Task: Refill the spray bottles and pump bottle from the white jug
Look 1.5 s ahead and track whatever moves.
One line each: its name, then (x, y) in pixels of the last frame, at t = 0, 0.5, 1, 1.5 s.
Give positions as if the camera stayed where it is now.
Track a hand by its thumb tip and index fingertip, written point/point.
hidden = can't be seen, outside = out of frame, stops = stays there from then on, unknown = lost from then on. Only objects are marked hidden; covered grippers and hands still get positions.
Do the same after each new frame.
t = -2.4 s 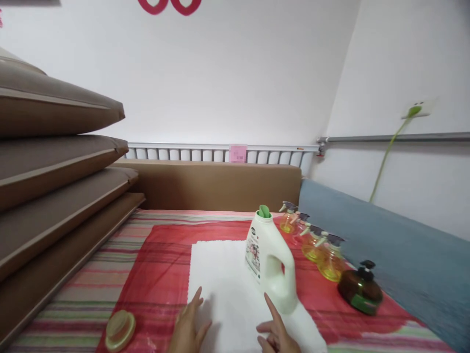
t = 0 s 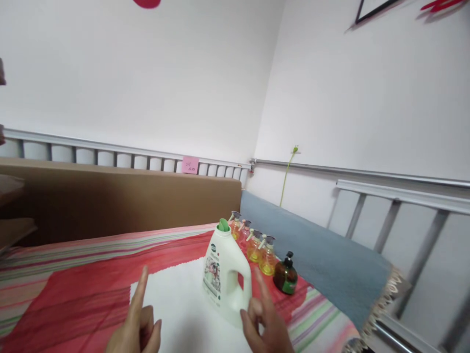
left hand: (159, 315)/(141, 273) (142, 309)/(125, 276) outside/(170, 319) outside
right hand: (246, 305)/(257, 269) (225, 305)/(237, 272) (257, 329)/(251, 318) (233, 278)/(232, 282)

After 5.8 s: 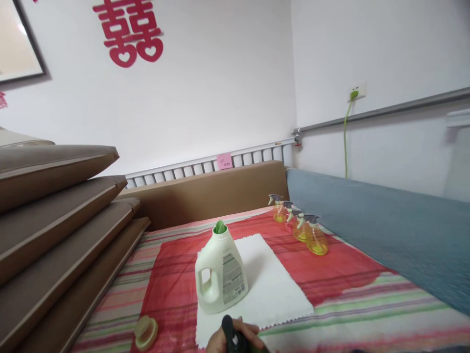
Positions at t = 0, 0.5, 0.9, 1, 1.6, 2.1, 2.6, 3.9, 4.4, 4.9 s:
dark green pump bottle: hidden (255, 351) outside outside outside outside outside outside (286, 311) (293, 269)
black pump head with tube: hidden (229, 315) (230, 304) (232, 301) (229, 311) (223, 314) (229, 313) (168, 284) (197, 274) (204, 267)

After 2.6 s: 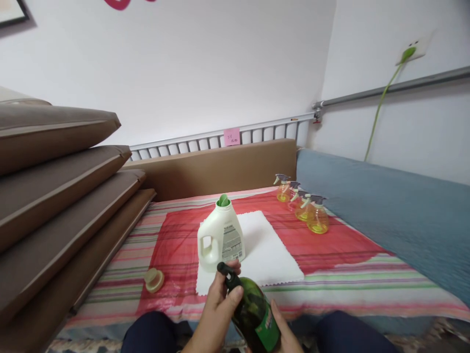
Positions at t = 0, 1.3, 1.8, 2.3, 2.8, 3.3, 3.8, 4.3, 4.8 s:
white detergent jug: (222, 235) (222, 235) (224, 236) (227, 237) (234, 241) stops
dark green pump bottle: (255, 315) (267, 313) (281, 276) (293, 243) (303, 213) (295, 208) (295, 203) (295, 201) (294, 199)
black pump head with tube: (228, 274) (172, 246) (199, 240) (205, 235) (215, 235) (218, 234) stops
left hand: (240, 287)/(236, 265) (186, 237)/(182, 238) (203, 241)/(200, 227) (208, 236)/(210, 224) (212, 237)/(219, 222) (214, 238)/(222, 221) stops
right hand: (262, 297)/(248, 310) (273, 301)/(263, 313) unknown

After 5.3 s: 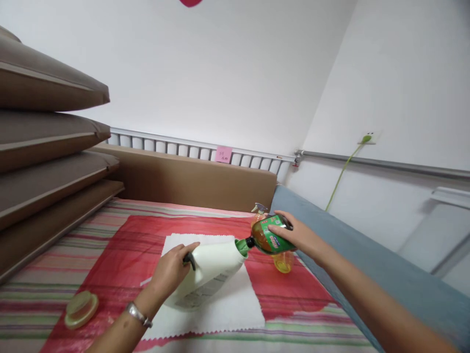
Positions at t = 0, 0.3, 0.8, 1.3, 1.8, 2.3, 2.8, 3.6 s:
white detergent jug: (208, 273) (207, 272) (202, 272) (199, 275) (194, 250) (202, 252) stops
dark green pump bottle: (273, 234) (261, 231) (256, 225) (262, 230) (284, 295) hidden hidden (200, 348)
black pump head with tube: (189, 259) (189, 260) (184, 262) (181, 264) (163, 249) (174, 256) (138, 265) (170, 300)
left hand: (182, 263)/(198, 244) (182, 263)/(198, 245) (177, 265)/(193, 246) (174, 268)/(189, 248) (172, 250)/(171, 236) (185, 256)/(181, 247) (143, 244)/(146, 238) (176, 272)/(185, 263)
right hand: (269, 223)/(272, 212) (257, 230)/(258, 207) (253, 228)/(253, 201) (259, 225)/(262, 205) (296, 287)/(288, 284) unknown

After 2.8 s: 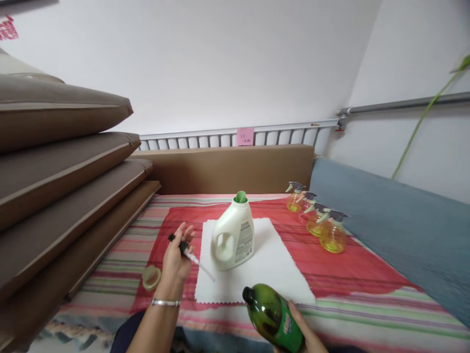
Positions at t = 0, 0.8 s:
black pump head with tube: (183, 246) (214, 273)
left hand: (184, 230)/(185, 224) (215, 251)/(222, 244)

